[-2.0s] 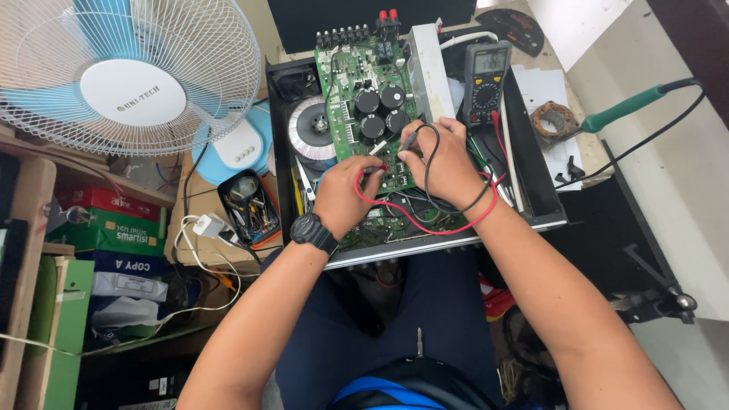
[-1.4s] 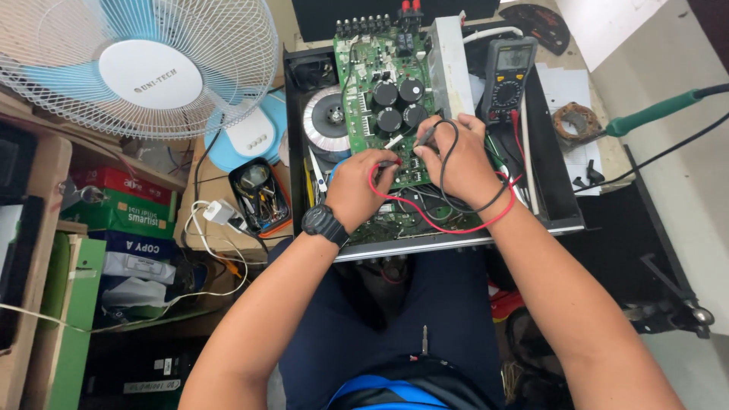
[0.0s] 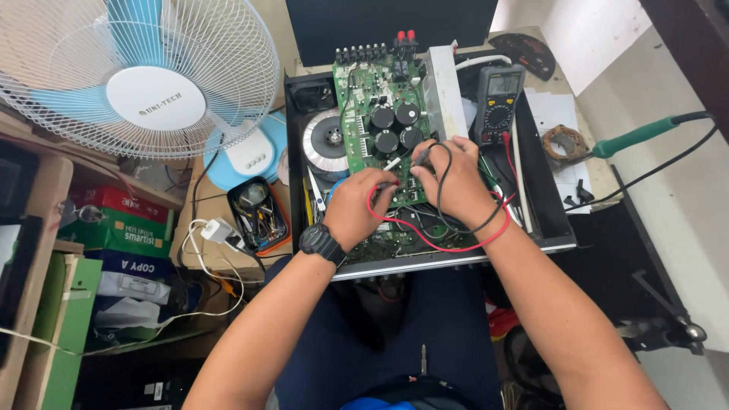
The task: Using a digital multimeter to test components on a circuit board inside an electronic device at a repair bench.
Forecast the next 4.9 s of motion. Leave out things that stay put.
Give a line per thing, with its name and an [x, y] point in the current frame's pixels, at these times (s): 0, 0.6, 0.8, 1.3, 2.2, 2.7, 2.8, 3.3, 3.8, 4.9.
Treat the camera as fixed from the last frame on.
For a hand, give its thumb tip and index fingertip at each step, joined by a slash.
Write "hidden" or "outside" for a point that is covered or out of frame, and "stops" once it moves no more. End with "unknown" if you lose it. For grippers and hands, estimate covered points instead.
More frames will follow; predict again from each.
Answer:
red multimeter probe: [385, 184] [391, 179] [390, 176] [396, 200] [519, 161] [453, 151] [450, 150] [433, 158] [423, 162] [425, 162]
black multimeter probe: [423, 156] [431, 138] [425, 151] [416, 191] [370, 188] [376, 197] [378, 191] [377, 186] [384, 188] [389, 190]
left hand: [394, 188]/[399, 181] [384, 180]/[385, 190] [386, 185]/[394, 204] [389, 181]/[414, 185] [373, 194]/[387, 176] [385, 200]/[396, 183] [384, 192]/[395, 180] [390, 186]/[393, 180] [391, 189]/[396, 178] [397, 192]/[401, 185]
right hand: [414, 171]/[416, 159] [428, 151]/[422, 150] [424, 160]/[417, 155] [389, 212]/[394, 202] [499, 176]/[514, 150] [434, 165]/[434, 146] [431, 164]/[430, 153] [428, 163]/[426, 156] [416, 166]/[419, 156] [414, 171]/[417, 158]

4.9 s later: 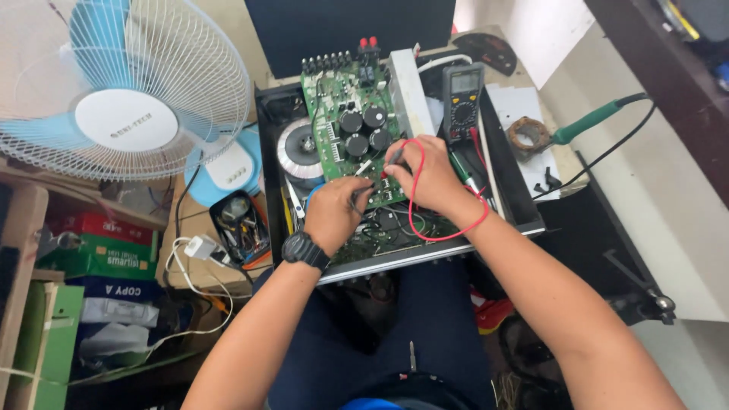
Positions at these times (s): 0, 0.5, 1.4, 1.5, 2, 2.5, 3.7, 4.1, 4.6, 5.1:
red multimeter probe: [393, 161] [394, 160] [394, 159] [394, 158] [394, 157] [393, 158] [468, 213] [488, 275] [455, 297] [405, 268]
black multimeter probe: [361, 190] [361, 191] [360, 190] [360, 190] [360, 190] [358, 189] [403, 246] [362, 291] [449, 344] [428, 296]
left hand: [369, 191]/[372, 185] [368, 192]/[373, 185] [368, 188]/[370, 183] [367, 188]/[371, 183] [366, 188]/[370, 182] [367, 189]/[370, 182] [398, 259]/[403, 242] [368, 295]/[377, 279] [441, 339]/[447, 331] [420, 305]/[417, 292]
right hand: [383, 170]/[385, 157] [384, 171]/[386, 159] [385, 172]/[385, 160] [385, 171]/[385, 160] [385, 171]/[385, 159] [384, 167]/[385, 158] [484, 195]/[451, 188] [467, 283]/[447, 274] [445, 304]/[447, 285] [483, 339]/[452, 300]

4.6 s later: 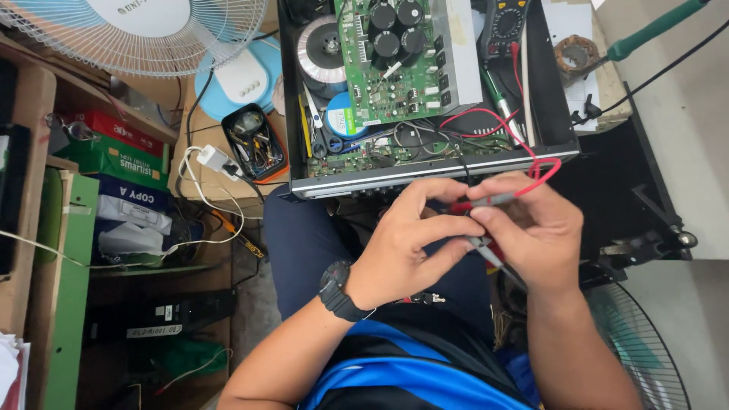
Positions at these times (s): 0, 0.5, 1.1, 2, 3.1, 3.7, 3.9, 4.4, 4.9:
red multimeter probe: [487, 202] [438, 168] [437, 164] [454, 130] [453, 86] [490, 72] [491, 71] [495, 70] [499, 70]
black multimeter probe: [478, 243] [459, 199] [453, 200] [463, 153] [457, 107] [476, 92] [479, 93] [484, 91] [486, 91]
black wire with white connector: [409, 60] [409, 60] [409, 60] [409, 60] [409, 60] [409, 60] [409, 60] [392, 51] [378, 18]
left hand: [470, 239]/[479, 229] [449, 208]/[448, 194] [436, 202]/[438, 192] [406, 153]/[409, 146] [355, 135]/[353, 128] [352, 125]/[351, 123] [361, 90]/[361, 87] [360, 66]/[358, 59] [352, 69]/[355, 59]
right hand: [475, 209]/[482, 189] [511, 246]/[480, 210] [581, 177]/[578, 161] [441, 129]/[430, 124] [435, 85]/[432, 83] [476, 66]/[473, 67] [475, 66]/[472, 67] [481, 64]/[477, 66] [485, 66]/[481, 66]

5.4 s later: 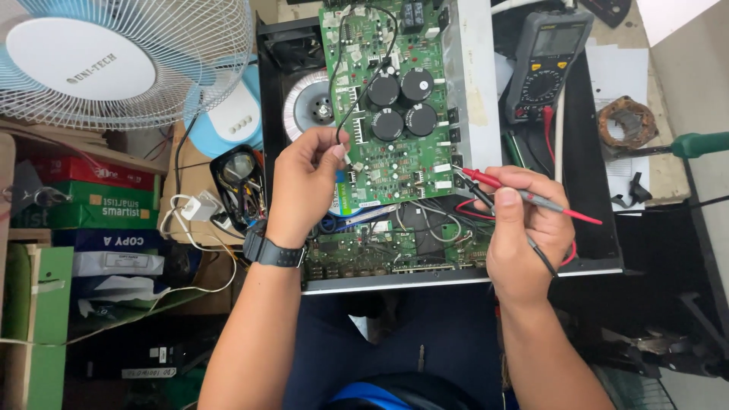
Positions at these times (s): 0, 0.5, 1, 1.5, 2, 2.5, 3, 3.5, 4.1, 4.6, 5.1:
red multimeter probe: [524, 195] [523, 193] [531, 195] [527, 194] [527, 194] [525, 196] [523, 194] [511, 198] [508, 200] [500, 201] [466, 187]
black multimeter probe: [507, 216] [505, 216] [512, 217] [507, 215] [507, 215] [506, 217] [504, 215] [496, 224] [495, 224] [493, 223] [474, 217]
left hand: [337, 149]/[346, 142] [332, 148]/[343, 145] [343, 147]/[350, 146] [346, 148]/[354, 148] [355, 147]/[353, 145] [358, 150]/[355, 146] [351, 147]/[352, 143] [344, 146]/[346, 140] stops
right hand: [508, 188]/[503, 183] [505, 186]/[500, 181] [520, 189]/[515, 179] [514, 186]/[511, 178] [512, 185]/[507, 178] [512, 188]/[508, 181] [510, 186]/[505, 179] [494, 193]/[492, 189] [491, 193]/[487, 189] [480, 192]/[478, 188] [437, 186]/[435, 179]

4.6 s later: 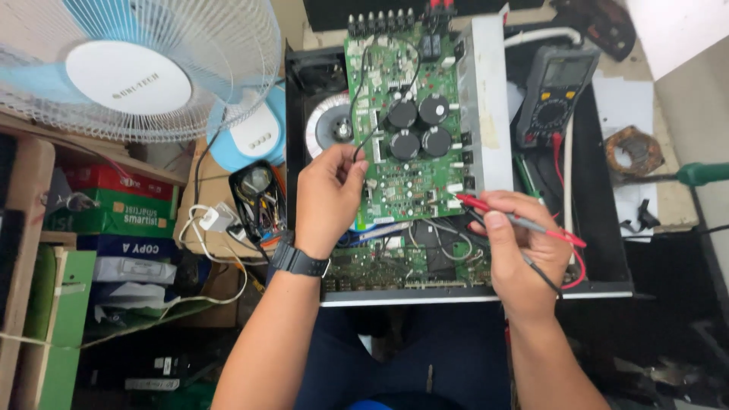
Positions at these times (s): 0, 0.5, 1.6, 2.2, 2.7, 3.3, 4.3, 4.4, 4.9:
red multimeter probe: [513, 219] [480, 204] [450, 160] [439, 167] [434, 168] [441, 166] [444, 163] stops
black multimeter probe: [506, 239] [488, 232] [462, 181] [452, 188] [449, 188] [454, 187] [459, 185] stops
right hand: [493, 210]/[492, 206] [452, 202]/[451, 196] [437, 166]/[431, 160] [423, 171]/[418, 167] [419, 172]/[414, 168] [428, 171]/[421, 167] [431, 170]/[423, 165] [428, 170]/[421, 164] [429, 164]/[424, 161]

